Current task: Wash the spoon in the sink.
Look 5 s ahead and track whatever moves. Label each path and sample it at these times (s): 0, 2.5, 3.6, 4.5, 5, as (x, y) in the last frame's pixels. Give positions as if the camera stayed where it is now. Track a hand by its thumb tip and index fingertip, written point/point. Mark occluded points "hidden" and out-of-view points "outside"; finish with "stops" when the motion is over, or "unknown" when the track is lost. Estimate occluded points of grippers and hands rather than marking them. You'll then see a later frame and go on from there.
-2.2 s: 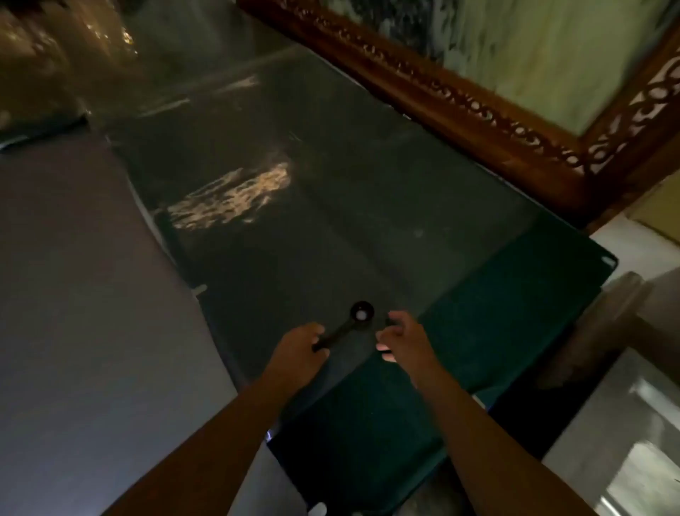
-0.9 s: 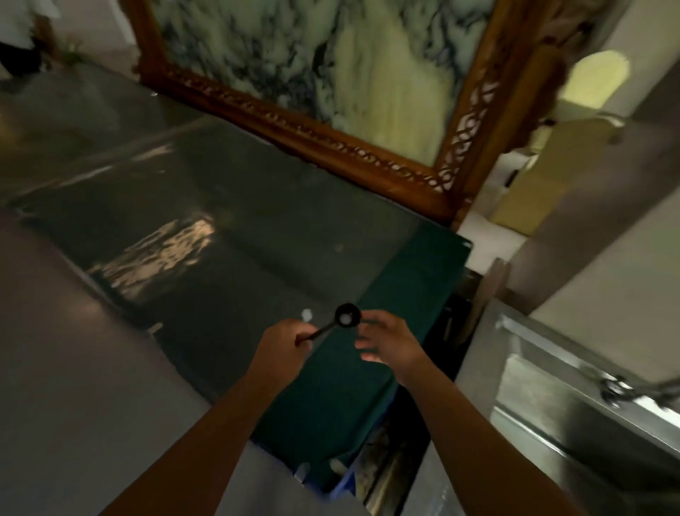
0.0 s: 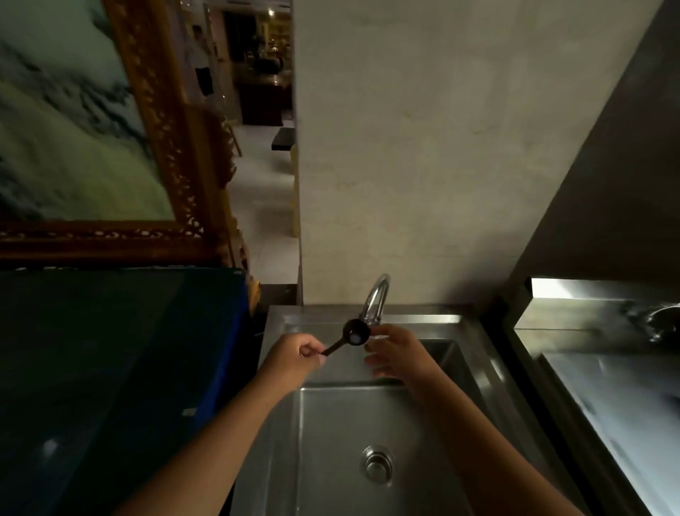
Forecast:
black long-handled spoon: (334, 347) (346, 355) (374, 327) (378, 321) (347, 356)
left hand: (323, 359)/(327, 354) (340, 362)/(343, 361) (369, 329)/(371, 326) (358, 341)/(362, 341) (353, 344)/(359, 348)
right hand: (370, 342)/(363, 333) (360, 325)/(356, 331) (391, 317)/(383, 311) (408, 299)/(402, 294) (367, 334)/(358, 332)

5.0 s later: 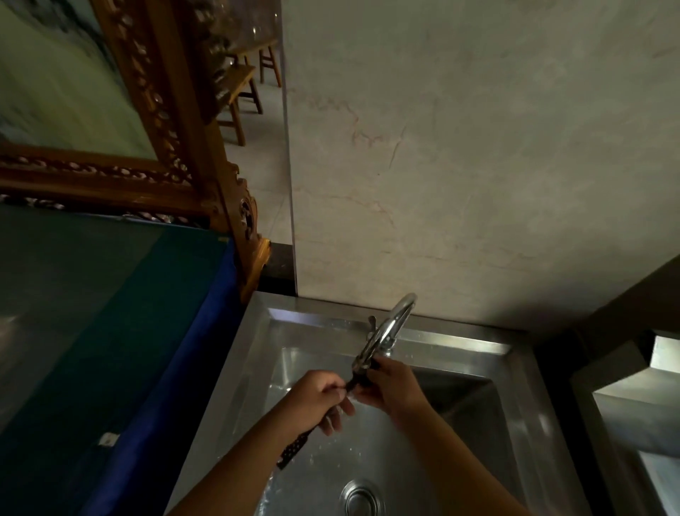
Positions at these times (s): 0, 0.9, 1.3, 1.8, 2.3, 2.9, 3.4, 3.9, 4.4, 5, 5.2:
black long-handled spoon: (331, 405) (336, 400) (336, 382) (344, 388) (345, 423) (346, 416) (349, 421) (343, 411) (347, 393) (334, 400) (334, 406)
left hand: (342, 392)/(350, 399) (330, 400)/(331, 423) (325, 376)/(317, 391) (339, 387)/(334, 404) (351, 405)/(357, 416) (356, 393)/(364, 406) (361, 391)/(363, 412) (355, 389)/(361, 406) (347, 391)/(359, 396) (342, 389)/(354, 390) (342, 394)/(355, 393)
right hand: (368, 373)/(355, 368) (359, 383)/(356, 388) (356, 369)/(348, 364) (367, 372)/(357, 381) (356, 383)/(348, 372) (353, 367)/(346, 368) (361, 355)/(352, 371) (376, 352)/(351, 363) (370, 362)/(359, 358) (364, 340)/(366, 323) (368, 345)/(368, 337)

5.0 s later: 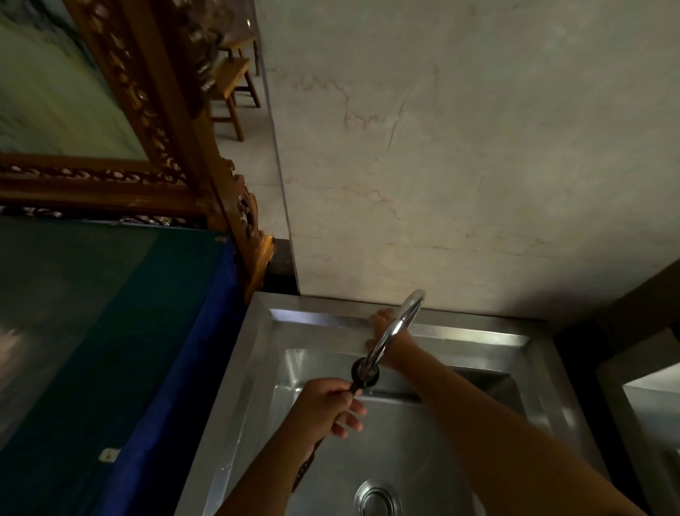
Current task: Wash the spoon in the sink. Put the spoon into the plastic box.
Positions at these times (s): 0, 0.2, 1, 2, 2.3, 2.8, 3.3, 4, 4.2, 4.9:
black long-handled spoon: (340, 406) (340, 413) (323, 477) outside outside outside outside hidden hidden hidden
chrome faucet lever: (376, 322) (380, 326) hidden hidden hidden outside outside hidden hidden hidden
left hand: (348, 395)/(361, 395) (348, 400)/(362, 399) (308, 491)/(322, 471) outside outside outside outside unknown
right hand: (370, 340)/(371, 321) (375, 345)/(375, 336) (374, 436)/(356, 443) outside outside outside outside unknown

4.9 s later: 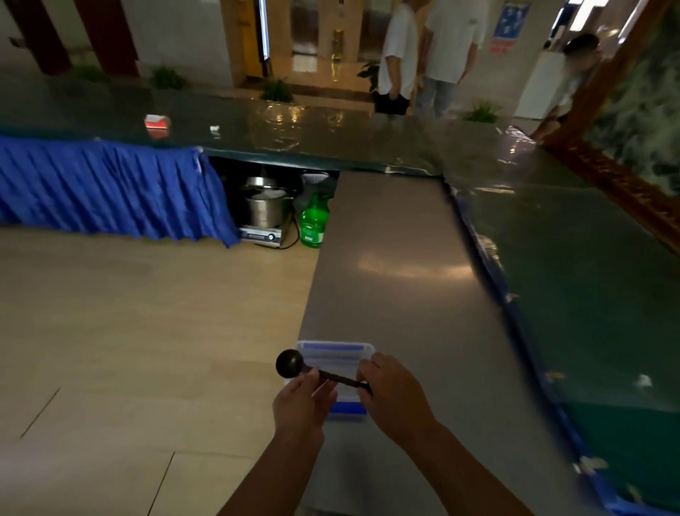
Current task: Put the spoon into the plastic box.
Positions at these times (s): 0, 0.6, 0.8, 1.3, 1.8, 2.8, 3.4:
black long-handled spoon: (327, 376) (336, 363) (331, 369) stops
left hand: (319, 374)/(321, 373) (310, 358)/(331, 363) (300, 365)/(323, 370) (295, 355)/(318, 368) stops
right hand: (364, 385)/(363, 386) (366, 368)/(363, 370) (359, 375)/(355, 374) (348, 372)/(346, 370) (348, 374)/(347, 370) (352, 377)/(351, 371) (347, 373)/(350, 368)

